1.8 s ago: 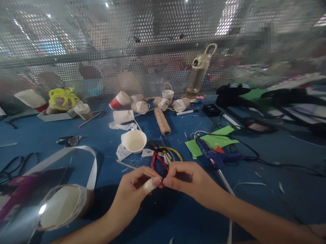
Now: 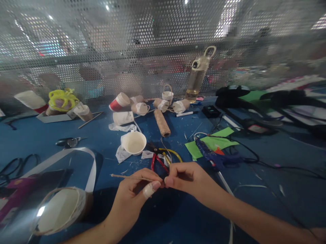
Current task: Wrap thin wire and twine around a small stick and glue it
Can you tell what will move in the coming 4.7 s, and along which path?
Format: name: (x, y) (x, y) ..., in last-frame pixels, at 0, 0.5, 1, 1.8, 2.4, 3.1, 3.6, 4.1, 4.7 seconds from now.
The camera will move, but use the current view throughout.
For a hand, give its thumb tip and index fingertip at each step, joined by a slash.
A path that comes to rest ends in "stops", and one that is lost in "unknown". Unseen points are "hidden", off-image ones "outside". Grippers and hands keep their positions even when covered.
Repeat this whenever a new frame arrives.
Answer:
thin twine-wrapped stick: (137, 178) (135, 179) (136, 173) (143, 171) (142, 174) (139, 171) (137, 173) (140, 170) (160, 181)
left hand: (159, 181)/(160, 185) (160, 179)/(159, 187) (157, 177)/(158, 183) (160, 180)/(162, 190) (157, 178)/(159, 189) (158, 177)/(160, 185) (156, 174)/(160, 181) (154, 174)/(162, 188) (157, 179)/(158, 182)
right hand: (162, 184)/(174, 189) (161, 186)/(172, 192) (162, 186)/(174, 191) (161, 188)/(168, 193) (160, 188)/(169, 193) (161, 183)/(168, 189) (161, 183)/(170, 190) (161, 178)/(170, 185) (163, 178)/(175, 187)

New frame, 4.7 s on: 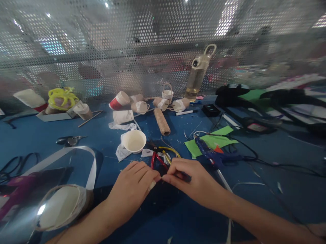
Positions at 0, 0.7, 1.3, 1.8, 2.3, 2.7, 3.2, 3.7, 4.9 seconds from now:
thin twine-wrapped stick: (160, 178) (165, 183) (159, 175) (160, 178) (160, 179) (162, 177) (162, 182) (161, 178) (162, 177)
left hand: (157, 176)/(158, 180) (161, 182)/(164, 189) (159, 177)/(158, 184) (163, 179)/(158, 189) (163, 180)/(159, 190) (163, 178)/(161, 188) (165, 184)/(159, 192) (164, 181)/(160, 191) (162, 178)/(164, 188)
right hand: (163, 176)/(174, 184) (168, 175)/(173, 186) (168, 174)/(166, 175) (164, 178)/(166, 180) (164, 179)/(165, 180) (166, 177)/(166, 182) (165, 179)/(164, 183) (165, 174)/(164, 176) (167, 173)/(166, 174)

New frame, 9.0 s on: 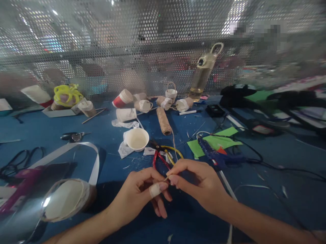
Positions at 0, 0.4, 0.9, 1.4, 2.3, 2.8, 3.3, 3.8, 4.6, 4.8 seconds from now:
thin twine-wrapped stick: (164, 180) (164, 179) (162, 176) (162, 176) (164, 176) (163, 179) (163, 179) (163, 178) (150, 208) (148, 206)
left hand: (167, 182)/(165, 190) (165, 182)/(162, 189) (163, 179)/(161, 184) (160, 181)/(162, 182) (164, 177)/(167, 186) (165, 179)/(161, 187) (166, 180)/(160, 186) (165, 181)/(162, 185) (165, 178)/(168, 192) (166, 180)/(166, 191)

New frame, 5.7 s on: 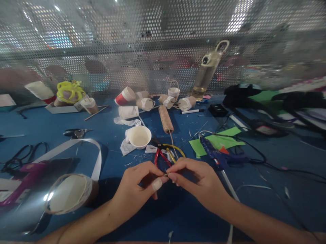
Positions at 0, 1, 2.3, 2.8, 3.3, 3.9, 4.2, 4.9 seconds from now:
thin twine-wrapped stick: (164, 176) (163, 179) (166, 173) (166, 174) (153, 163) (155, 171) (150, 162) (141, 153)
red and yellow handled scissors: (166, 151) (166, 151) (166, 151) (166, 151) (165, 152) (166, 153) (177, 155) (183, 171)
jute twine strand: (174, 146) (170, 146) (170, 144) (171, 145) (165, 148) (164, 150) (171, 148) (158, 141)
left hand: (166, 179)/(161, 182) (166, 180)/(166, 183) (163, 174)/(165, 173) (161, 176)/(168, 176) (148, 165)/(157, 163) (150, 172)/(160, 170) (144, 163)/(153, 161) (136, 158)/(142, 152)
right hand: (170, 173)/(169, 177) (171, 176)/(169, 181) (170, 173)/(170, 175) (168, 176)/(170, 180) (174, 167)/(172, 159) (185, 164)/(176, 158) (187, 162)/(182, 150) unknown

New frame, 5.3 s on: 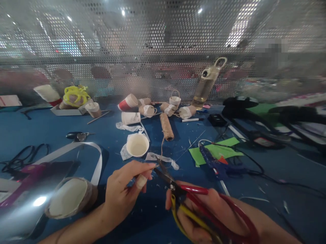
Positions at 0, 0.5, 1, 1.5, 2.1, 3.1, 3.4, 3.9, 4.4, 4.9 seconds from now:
thin twine-wrapped stick: (152, 169) (155, 172) (157, 173) (157, 176) (158, 176) (154, 169) (156, 168) (157, 169) (158, 173) (157, 173)
red and yellow handled scissors: (191, 200) (191, 202) (189, 199) (188, 203) (185, 198) (176, 203) (177, 203) (177, 201) (180, 201) (180, 194)
left hand: (144, 172)/(155, 167) (149, 175)/(159, 173) (153, 174)/(160, 174) (151, 177)/(160, 177) (155, 177)/(162, 178) (149, 170)/(157, 169) (150, 170)/(159, 169) (150, 171)/(158, 169) (151, 173)/(158, 172) (150, 173)/(158, 174)
right hand: (204, 183)/(171, 211) (191, 186)/(171, 211) (190, 183)/(169, 209) (183, 188)/(167, 212) (183, 183)/(168, 209) (185, 196)/(159, 206) (186, 195)/(159, 206) (177, 183)/(160, 205) (176, 192)/(162, 210) (173, 184)/(164, 198)

